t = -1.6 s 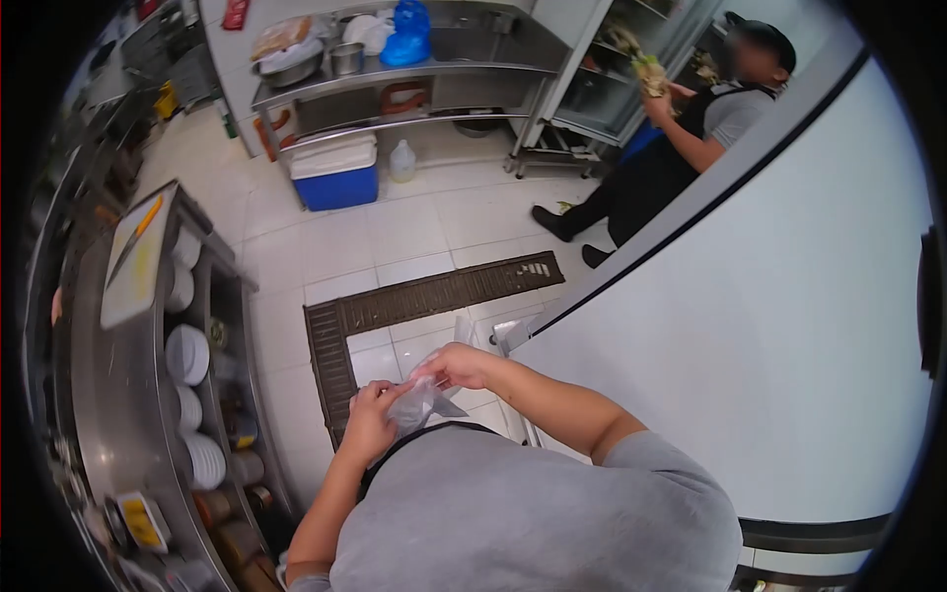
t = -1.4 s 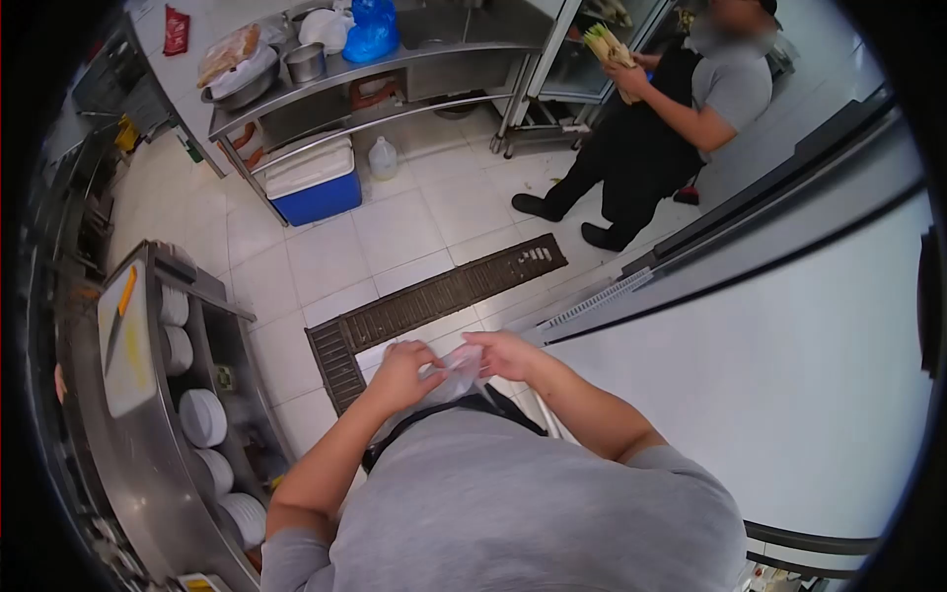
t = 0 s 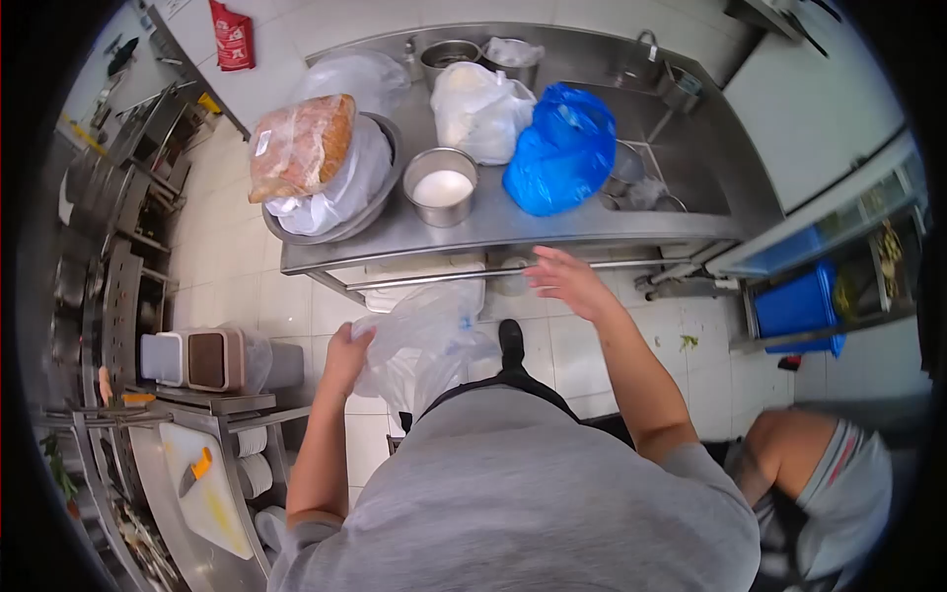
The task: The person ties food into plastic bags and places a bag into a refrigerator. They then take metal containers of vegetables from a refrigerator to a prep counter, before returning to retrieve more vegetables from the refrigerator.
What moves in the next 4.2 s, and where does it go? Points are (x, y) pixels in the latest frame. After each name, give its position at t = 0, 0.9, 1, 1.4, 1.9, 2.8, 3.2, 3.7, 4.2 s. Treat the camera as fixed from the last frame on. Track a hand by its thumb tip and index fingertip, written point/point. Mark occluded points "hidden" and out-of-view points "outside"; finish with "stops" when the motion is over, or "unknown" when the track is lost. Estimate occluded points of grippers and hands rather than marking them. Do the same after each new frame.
clear plastic bag: (422, 343) (442, 297) (439, 295) (466, 284) (510, 260) (538, 244) (545, 237) (566, 241) (567, 240)
blue plastic bag: (562, 151) (562, 151) (562, 151) (562, 151) (562, 151) (570, 93) (572, 111) (578, 108) (538, 109)
left hand: (375, 330)/(368, 331) (394, 255)/(411, 259) (400, 241)/(418, 243) (439, 234)/(399, 203) (481, 227)/(445, 190) (502, 200)/(482, 168) (514, 181)/(491, 156) (539, 157)/(523, 138) (514, 140)/(516, 134)
right hand: (541, 267)/(534, 257) (464, 189)/(461, 188) (470, 208)/(460, 196) (533, 234)/(523, 220) (566, 155)/(558, 159) (555, 43)/(551, 44) (564, 114)/(567, 104) (507, 113)/(506, 113) (545, 85)/(540, 83)

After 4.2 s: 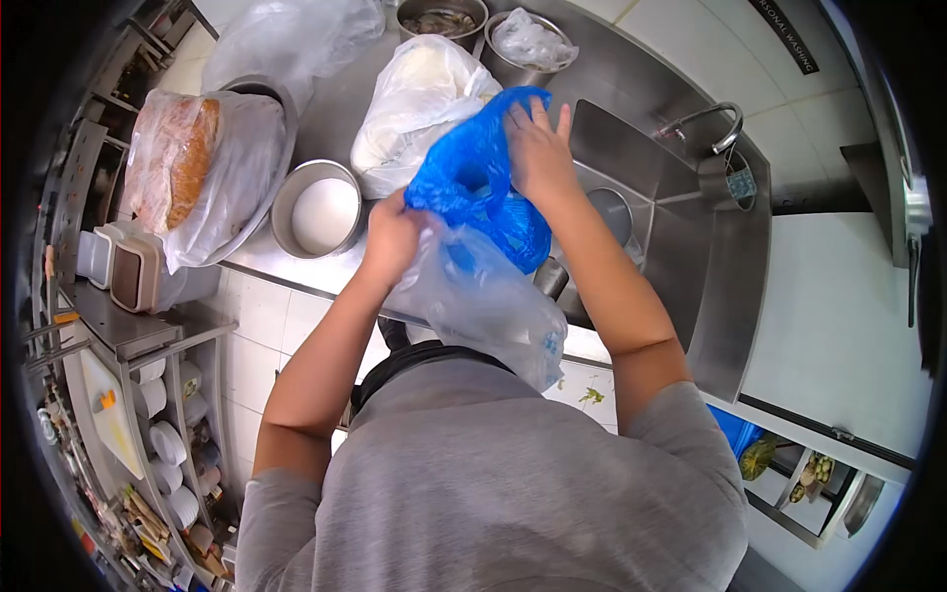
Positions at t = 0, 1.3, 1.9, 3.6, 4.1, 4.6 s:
clear plastic bag: (481, 300) (443, 301) (432, 280) (390, 265) (413, 264) (430, 241)
blue plastic bag: (481, 178) (471, 227) (530, 227) hidden (551, 89) (551, 89)
left hand: (419, 216)/(432, 201) (318, 251)/(351, 212) (333, 230)/(328, 171) unknown
right hand: (515, 141)/(511, 130) (398, 275)/(399, 267) (483, 231)/(495, 205) unknown

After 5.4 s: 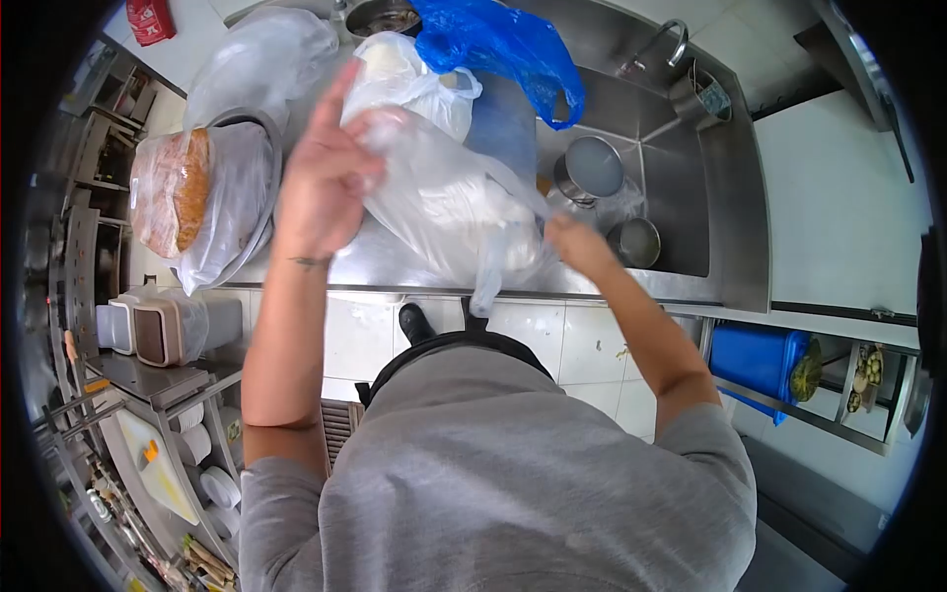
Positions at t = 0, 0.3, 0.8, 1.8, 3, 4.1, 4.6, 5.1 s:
clear plastic bag: (451, 200) (444, 184) (459, 177) (467, 122) (552, 124) (483, 217) (496, 218) (495, 211)
left hand: (367, 161)/(362, 68) (355, 112)/(337, 33) (370, 85)/(359, 16) (487, 149)/(474, 121) (546, 19)/(556, 31) (518, 156)/(516, 171) (514, 164)/(517, 174) (522, 178)/(523, 179)
right hand: (556, 241)/(553, 223) (561, 204)/(551, 172) (639, 124)/(635, 105) (292, 135)/(284, 131) (562, 127)/(537, 108) (532, 176)/(537, 172) (522, 177)/(527, 168) (541, 176)/(542, 166)

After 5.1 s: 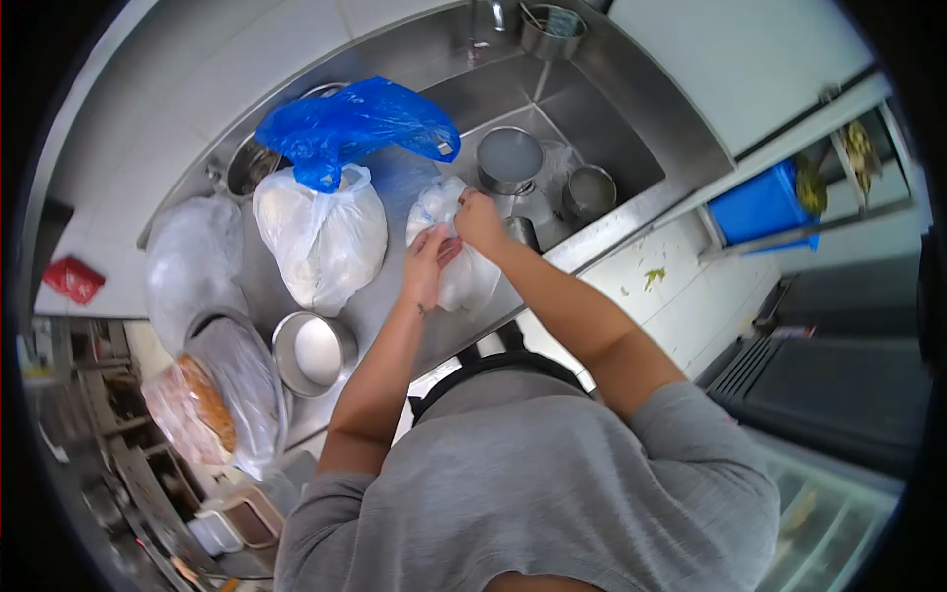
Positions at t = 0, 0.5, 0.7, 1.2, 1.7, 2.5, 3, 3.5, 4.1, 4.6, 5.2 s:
clear plastic bag: (456, 252) (463, 258) (464, 258) (565, 289) (760, 388) (781, 370) (775, 318) (780, 352) (751, 439) (738, 482) (739, 476)
gray-framed glass refrigerator door: (814, 525) (814, 525) (814, 525) (814, 525) (814, 525) (814, 525) (843, 492) (871, 461) outside outside outside
left hand: (444, 227)/(448, 225) (431, 224)/(444, 225) (434, 218)/(447, 223) (586, 217)/(573, 231) (805, 389)/(801, 387) (805, 366)/(802, 360) (791, 316)/(790, 316) (795, 361)/(792, 360) (768, 447)/(767, 445) (742, 478)/(748, 479) (742, 426)/(741, 424)
right hand: (462, 209)/(458, 199) (453, 224)/(454, 211) (453, 233)/(448, 214) (528, 261)/(541, 213) (764, 384)/(768, 380) (862, 424)/(874, 422) (874, 467)/(873, 473) unknown

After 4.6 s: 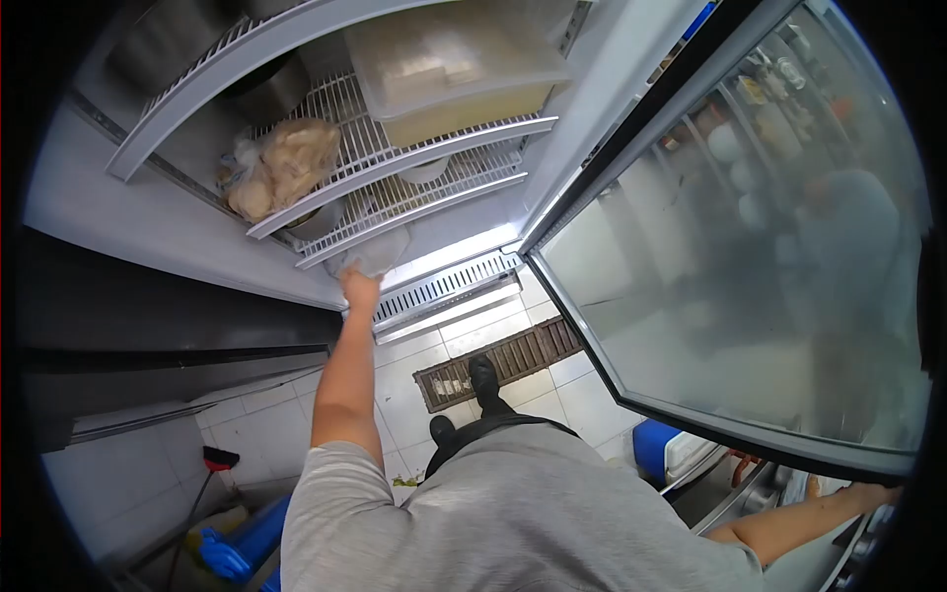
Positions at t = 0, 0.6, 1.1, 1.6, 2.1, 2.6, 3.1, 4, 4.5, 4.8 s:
gray-framed glass refrigerator door: (747, 259) (747, 281) (769, 355) (424, 468) stops
left hand: (382, 275)/(362, 262) (389, 382)/(377, 371) (351, 480)/(349, 479) (381, 562)/(380, 560) (379, 583)/(382, 580) unknown

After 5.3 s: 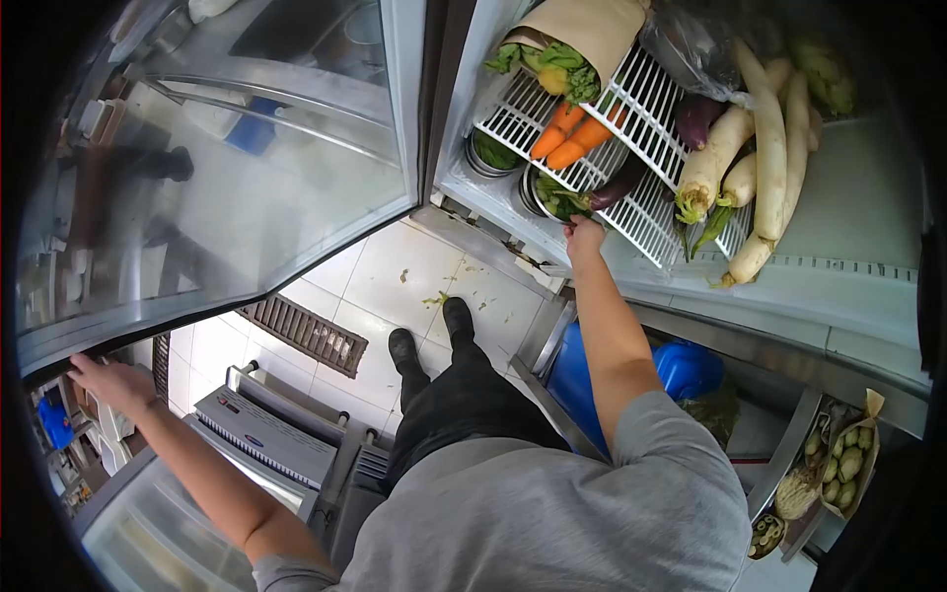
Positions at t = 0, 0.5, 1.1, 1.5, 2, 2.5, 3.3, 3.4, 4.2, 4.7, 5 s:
white-framed glass refrigerator door: (222, 178) (239, 191) (244, 212) (257, 231) (237, 253) (237, 253) (237, 253) (237, 253) (237, 253) (237, 253) (185, 220)
metal container of bok choy: (556, 192) (560, 193) (560, 194) (487, 276) (453, 308) (433, 321) (422, 308) (418, 304) (416, 303) (416, 317) (399, 361)
metal container of white slices: hidden hidden hidden (547, 191) (547, 191) (547, 220) (407, 345) (407, 349) (392, 345) (391, 354) (391, 395)
stacked metal containers of green leaves: (493, 152) (493, 152) (493, 152) (493, 152) (493, 152) (493, 152) (493, 152) (493, 152) (491, 163) (518, 276) (527, 373)
left hand: (77, 357)/(75, 360) (308, 309)/(284, 297) (350, 307)/(346, 291) (434, 326)/(417, 292) (428, 347)/(415, 309) (408, 354)/(399, 318) (383, 331)/(404, 321) (382, 330)/(403, 321) (379, 331)/(395, 322) (370, 334)/(385, 323) (362, 373)/(373, 357)
right hand: (575, 215)/(577, 214) (579, 212)/(589, 209) (587, 204)/(587, 201) (519, 287)/(517, 281) (544, 215)/(543, 226) (558, 236)/(553, 234) (446, 343)/(457, 308) (456, 314)/(463, 290) (499, 172)/(500, 162) (522, 303)/(513, 285) (533, 404)/(524, 379)

